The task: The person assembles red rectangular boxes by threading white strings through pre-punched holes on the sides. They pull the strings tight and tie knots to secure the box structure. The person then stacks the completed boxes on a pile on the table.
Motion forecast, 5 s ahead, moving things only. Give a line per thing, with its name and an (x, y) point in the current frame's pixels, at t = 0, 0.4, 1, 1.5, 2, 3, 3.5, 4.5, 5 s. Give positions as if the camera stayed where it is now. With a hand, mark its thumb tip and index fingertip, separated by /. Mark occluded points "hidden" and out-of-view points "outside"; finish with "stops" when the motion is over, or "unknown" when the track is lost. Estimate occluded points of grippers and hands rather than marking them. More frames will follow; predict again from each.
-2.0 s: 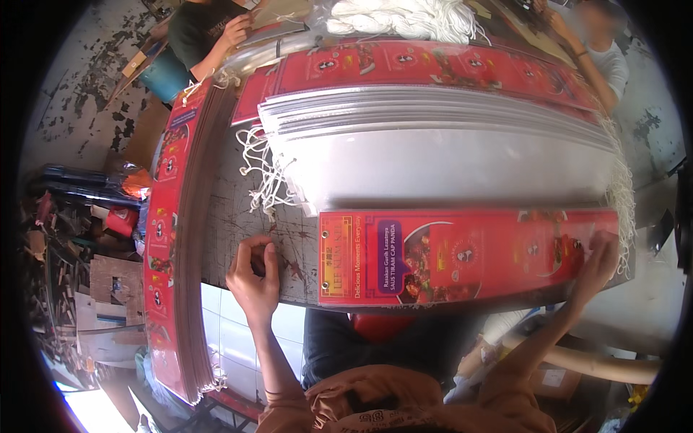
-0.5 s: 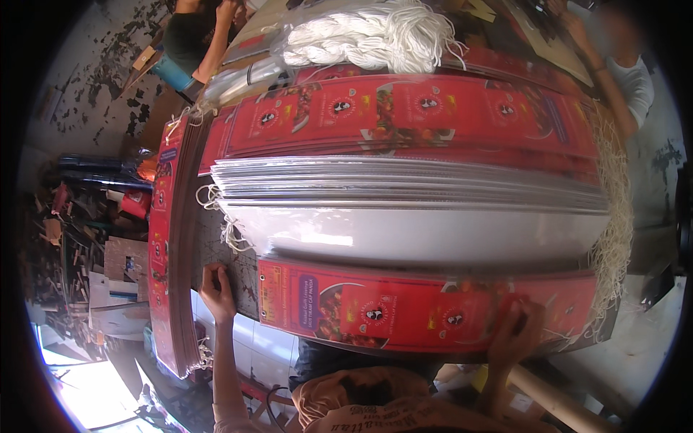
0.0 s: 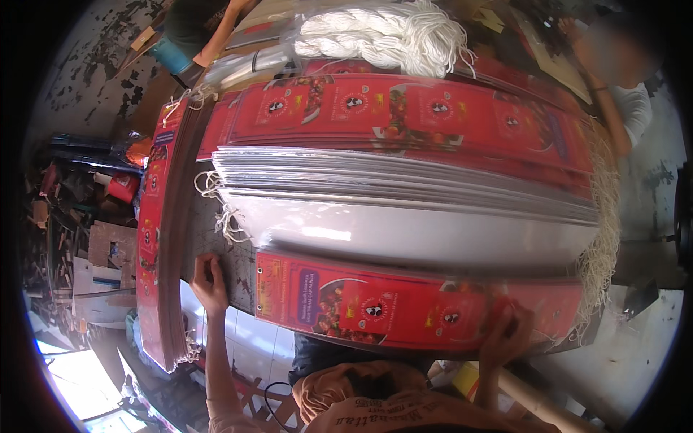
long red printed card with white back: (417, 310) (417, 310) (417, 310) (417, 310) (417, 310) (417, 310) (417, 310) (399, 327) (406, 320)
left hand: (211, 259)/(213, 259) (228, 261)/(225, 262) (242, 269)/(239, 270) (262, 288)/(263, 288) (262, 283)/(265, 283) (259, 278)/(259, 277) (277, 315)/(264, 305) (221, 342)/(244, 332) (240, 343)/(245, 335)
right hand: (511, 309)/(512, 308) (513, 307)/(513, 313) (524, 311)/(520, 318) (529, 313)/(523, 323) (532, 307)/(528, 316) (534, 302)/(531, 309) (525, 310)/(521, 320) (266, 363)/(253, 345) (257, 357)/(245, 344)

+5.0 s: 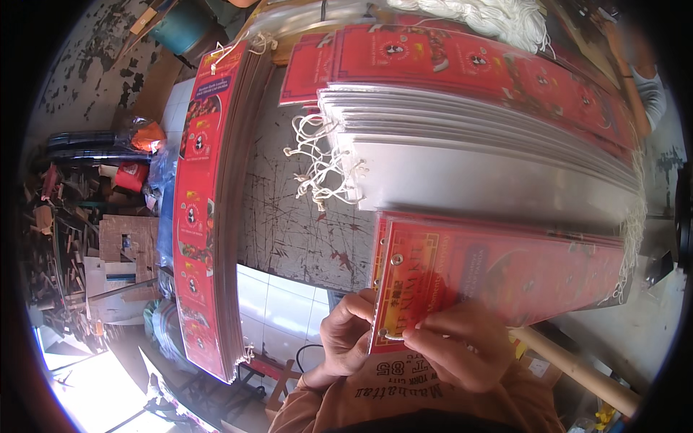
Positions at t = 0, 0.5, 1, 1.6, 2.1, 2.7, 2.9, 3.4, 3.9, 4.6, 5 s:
white string: (398, 338) (392, 327) (385, 328) (385, 321) (385, 317) (380, 318) (375, 320) (366, 314) (372, 309) (389, 321) (385, 286)
left hand: (374, 333)/(377, 321) (372, 334)/(376, 303) (372, 335)/(374, 310) (372, 321)/(374, 306) (349, 312)/(352, 304) (310, 294)/(316, 288) (298, 293)/(303, 282) (248, 283)/(250, 286) (244, 267)/(252, 267) (379, 326)/(378, 257) (375, 262)/(373, 240)
right hand: (410, 343)/(410, 331) (406, 337)/(404, 320) (397, 341)/(394, 322) (390, 328)/(391, 320) (403, 330)/(399, 305) (415, 334)/(416, 320) (409, 335)/(409, 323) (412, 329)/(415, 319) (420, 324)/(424, 315) (411, 332)/(409, 321) (398, 296)/(400, 290)

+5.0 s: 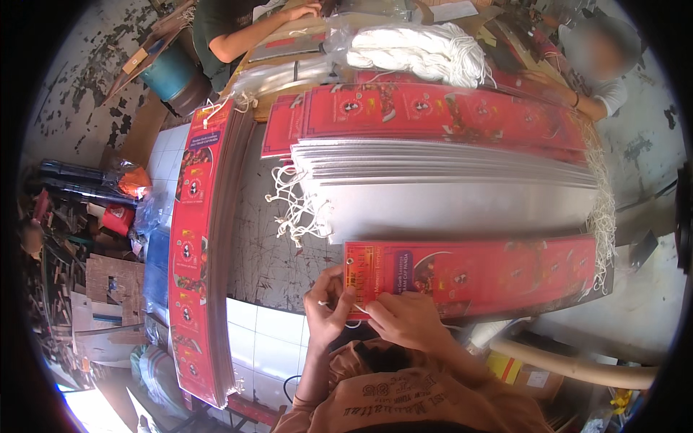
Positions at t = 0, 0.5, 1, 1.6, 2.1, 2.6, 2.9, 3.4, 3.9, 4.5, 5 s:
left hand: (350, 287)/(347, 270) (348, 281)/(345, 264) (344, 278)/(343, 260) stops

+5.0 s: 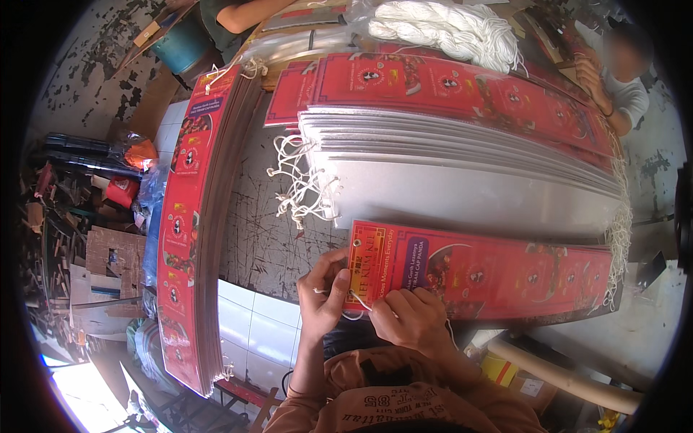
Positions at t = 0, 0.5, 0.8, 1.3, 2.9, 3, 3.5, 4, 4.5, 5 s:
long red printed card with white back: (484, 276) (485, 277) (485, 277) (485, 277) (484, 279) (484, 279) (483, 288) (484, 306) (476, 321) (477, 321)
white string: (362, 303) (362, 302) (362, 302) (361, 301) (362, 301) (361, 302) (397, 333) (441, 321) (399, 331) (361, 343)
left hand: (344, 269)/(346, 252) (343, 269)/(346, 250) (343, 268)/(346, 250) (343, 268)/(347, 249) (342, 267)/(347, 250) (342, 267)/(348, 251) (342, 271)/(346, 274) (336, 292)/(341, 296) (334, 316)/(336, 295) (336, 318)/(335, 301)
right hand: (381, 304)/(387, 311) (381, 303)/(387, 312) (380, 303)/(385, 310) (381, 301)/(388, 312) (378, 303)/(384, 310) (376, 305)/(382, 310) (465, 365)/(462, 358) (562, 286)/(552, 309) (488, 304)/(482, 301) (370, 328)/(375, 322)

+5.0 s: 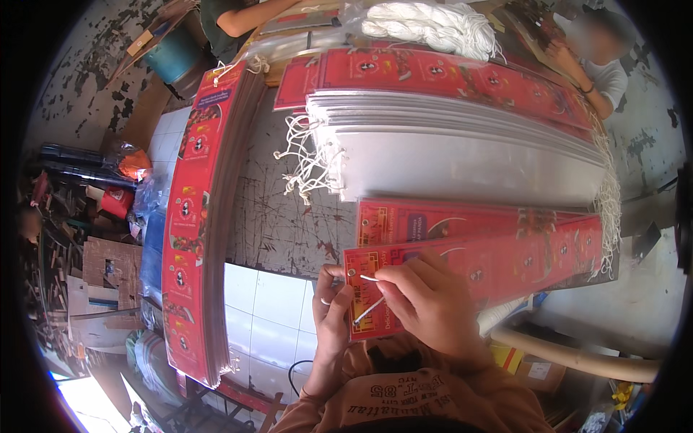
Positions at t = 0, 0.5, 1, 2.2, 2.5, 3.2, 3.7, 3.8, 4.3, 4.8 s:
long red printed card with white back: (483, 273) (483, 274) (485, 275) (487, 267) (498, 253) (485, 262) stops
white string: (374, 307) (366, 314) (367, 322) (427, 277) (379, 256) (372, 267) (369, 263) stops
left hand: (346, 288)/(344, 272) (346, 286)/(345, 262) (335, 276)/(353, 264) (309, 273)/(316, 272) (277, 294)/(282, 290) (370, 318)/(371, 309) (346, 320)/(381, 305) (344, 326)/(386, 306) (357, 340)/(388, 293) (345, 302)/(367, 302)
right hand: (382, 287)/(387, 278) (376, 290)/(377, 273) (366, 287)/(363, 268) (447, 296)/(468, 271) (447, 286)/(457, 245) (388, 325)/(382, 309) (370, 321)/(375, 306) (370, 321)/(377, 305) (374, 320)/(382, 308) (363, 336)/(359, 333)

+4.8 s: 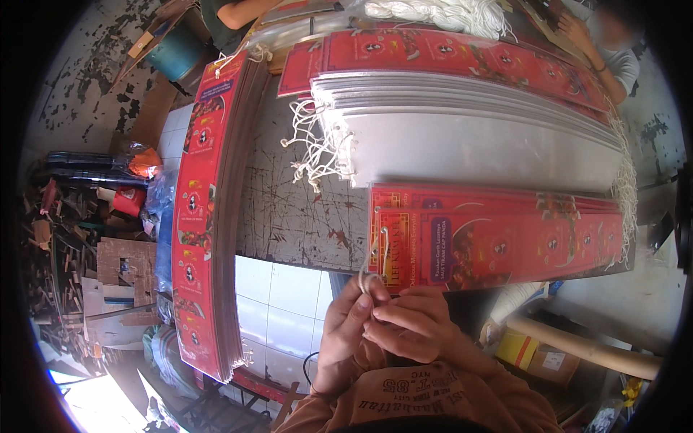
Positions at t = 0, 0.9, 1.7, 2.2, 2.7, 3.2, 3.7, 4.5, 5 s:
long red printed card with white back: (504, 249) (504, 249) (504, 249) (504, 249) (504, 249) (503, 250) (512, 214) (489, 157) (489, 157)
white string: (382, 251) (382, 262) (378, 273) (385, 267) (366, 271) (373, 264) (367, 229) (337, 186) (337, 186)
left hand: (357, 294)/(381, 293) (372, 282)/(376, 276) (369, 281)/(356, 258) (382, 273)/(376, 267) (343, 268)/(339, 265) (301, 269)/(301, 261) (307, 259)/(306, 244) (364, 271)/(356, 257) outside
right hand: (376, 329)/(372, 327) (385, 272)/(391, 260) (384, 284)/(384, 272) (391, 276)/(390, 265) (385, 280)/(375, 262) (430, 304)/(432, 256) (493, 236)/(494, 220) (482, 229)/(479, 196) (597, 250)/(603, 248)

